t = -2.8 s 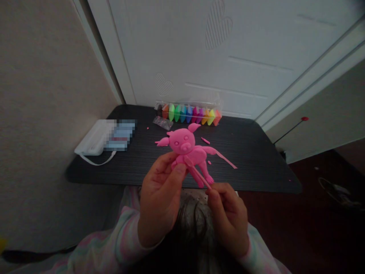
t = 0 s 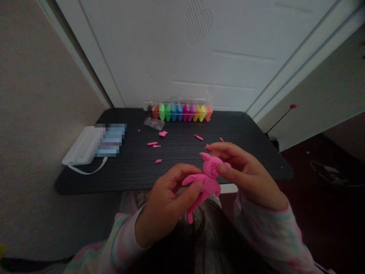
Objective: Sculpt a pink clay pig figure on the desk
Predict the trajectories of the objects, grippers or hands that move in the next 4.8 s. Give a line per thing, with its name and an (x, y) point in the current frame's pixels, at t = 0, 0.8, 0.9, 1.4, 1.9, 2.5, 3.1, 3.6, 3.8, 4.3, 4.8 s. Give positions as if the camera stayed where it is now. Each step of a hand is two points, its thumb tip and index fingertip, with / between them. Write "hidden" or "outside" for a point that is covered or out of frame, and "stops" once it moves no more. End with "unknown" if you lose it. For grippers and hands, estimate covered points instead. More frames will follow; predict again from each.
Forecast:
pink clay pig figure: (206, 181) (201, 176) (201, 177) (200, 176) (200, 175) (201, 175) (196, 168) (200, 164) (200, 164) (198, 166) (198, 167)
left hand: (200, 183)/(202, 177) (202, 186)/(202, 178) (202, 186)/(201, 178) (201, 184)/(200, 176) (200, 181)/(201, 176) (200, 181)/(202, 177) (194, 170)/(197, 164) (184, 167)/(185, 161) (184, 166)/(188, 163) (182, 166)/(186, 165) (181, 168)/(184, 168)
right hand: (214, 168)/(206, 149) (210, 173)/(204, 164) (209, 174)/(204, 165) (207, 176)/(203, 166) (208, 175)/(203, 164) (207, 181)/(201, 170) (201, 172)/(196, 168) (204, 167)/(200, 165) (204, 167)/(200, 166) (201, 169)/(198, 167) (200, 175)/(197, 169)

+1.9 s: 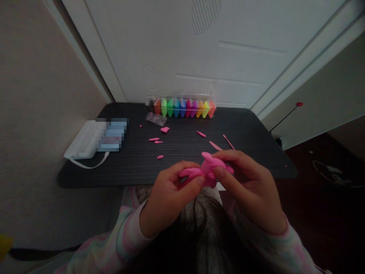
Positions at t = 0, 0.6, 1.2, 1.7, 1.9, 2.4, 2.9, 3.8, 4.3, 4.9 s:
pink clay pig figure: (204, 172) (205, 172) (200, 165) (204, 160) (204, 160) (202, 162) (202, 164) (199, 165) (198, 166) (196, 163)
left hand: (204, 178)/(205, 172) (204, 178)/(206, 174) (198, 166)/(201, 160) (188, 163)/(189, 157) (188, 162)/(192, 159) (186, 162)/(190, 161) (184, 164)/(187, 164) (186, 165)/(188, 163) (187, 166)/(189, 163) (193, 169)/(189, 157)
right hand: (213, 171)/(208, 161) (212, 178)/(206, 166) (205, 169)/(200, 165) (208, 164)/(204, 162) (209, 163)/(204, 163) (205, 166)/(202, 164) (204, 171)/(201, 165) (203, 174)/(199, 169) (201, 174)/(197, 170) (208, 175)/(209, 160)

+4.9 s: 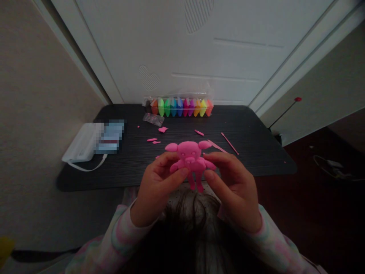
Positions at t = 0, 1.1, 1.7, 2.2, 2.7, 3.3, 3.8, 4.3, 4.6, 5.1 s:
pink clay pig figure: (192, 163) (191, 163) (188, 166) (187, 168) (187, 167) (187, 151) (191, 150) (188, 149) (187, 148) (179, 150)
left hand: (189, 169)/(185, 157) (189, 165)/(189, 157) (169, 154)/(170, 145) (167, 153)/(171, 149) (167, 153)/(170, 148) (162, 148)/(162, 142) (170, 151)/(168, 142) (178, 156)/(174, 145) (182, 160)/(178, 149) (168, 151)/(164, 144)
right hand: (203, 174)/(204, 159) (196, 167)/(194, 160) (193, 165)/(188, 165) (192, 167)/(188, 168) (191, 167)/(188, 168) (190, 155)/(189, 149) (191, 157)/(192, 145) unknown

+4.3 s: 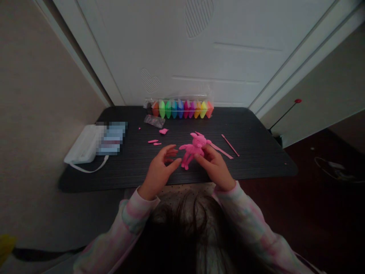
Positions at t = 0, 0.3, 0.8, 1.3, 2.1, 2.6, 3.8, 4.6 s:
pink clay pig figure: (189, 150) (188, 149) (180, 152) (181, 155) stops
left hand: (179, 158)/(175, 146) (183, 162)/(179, 151) (169, 153)/(165, 145) (165, 150)/(161, 142) (161, 159)/(161, 158) stops

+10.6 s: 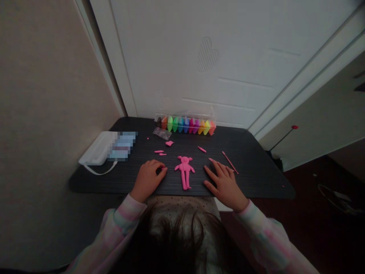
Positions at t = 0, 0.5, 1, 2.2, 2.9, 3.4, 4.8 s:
left hand: (167, 169)/(166, 169) (167, 169)/(166, 170) (167, 169)/(166, 169) (195, 184)/(196, 185) (196, 184)/(198, 184) (195, 181)/(196, 181) (195, 184)/(195, 182)
right hand: (207, 181)/(206, 167) (208, 180)/(206, 167) (210, 178)/(208, 164) (200, 188)/(194, 180) (198, 189)/(196, 181) (198, 186)/(197, 183) (200, 190)/(198, 185)

